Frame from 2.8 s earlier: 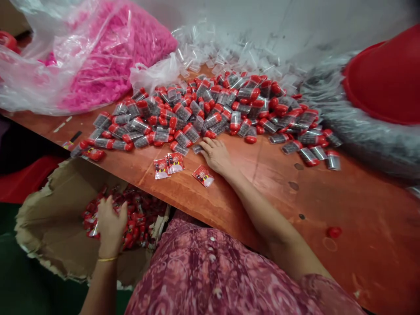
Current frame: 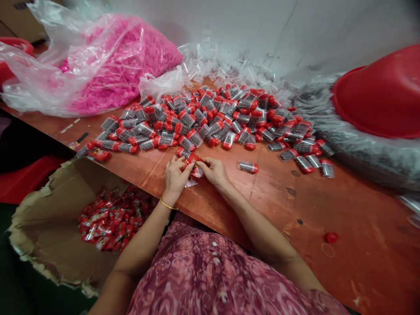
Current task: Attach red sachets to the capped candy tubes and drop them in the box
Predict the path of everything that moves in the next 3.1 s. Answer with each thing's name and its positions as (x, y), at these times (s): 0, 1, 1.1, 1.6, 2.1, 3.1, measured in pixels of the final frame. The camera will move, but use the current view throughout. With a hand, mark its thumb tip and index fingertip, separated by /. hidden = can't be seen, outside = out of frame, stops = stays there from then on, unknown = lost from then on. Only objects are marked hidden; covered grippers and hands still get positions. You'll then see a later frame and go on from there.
red-capped candy tube: (247, 166) (247, 166) (247, 166) (248, 183) (255, 194) (239, 186)
red printed sachet: (190, 158) (213, 162) (213, 163) (216, 164) (223, 171) (226, 174)
small stack of red sachets: hidden (195, 162) (196, 161) (194, 165) (197, 170) (197, 170)
left hand: (192, 164)/(190, 172) (216, 163)/(213, 166) (215, 162)/(210, 166) (217, 163)/(212, 167) (225, 169)/(220, 175) (235, 182)/(227, 176)
right hand: (196, 162)/(195, 166) (219, 162)/(214, 172) (227, 158)/(223, 166) (246, 186)/(249, 179) (248, 198)/(248, 192) (232, 188)/(232, 183)

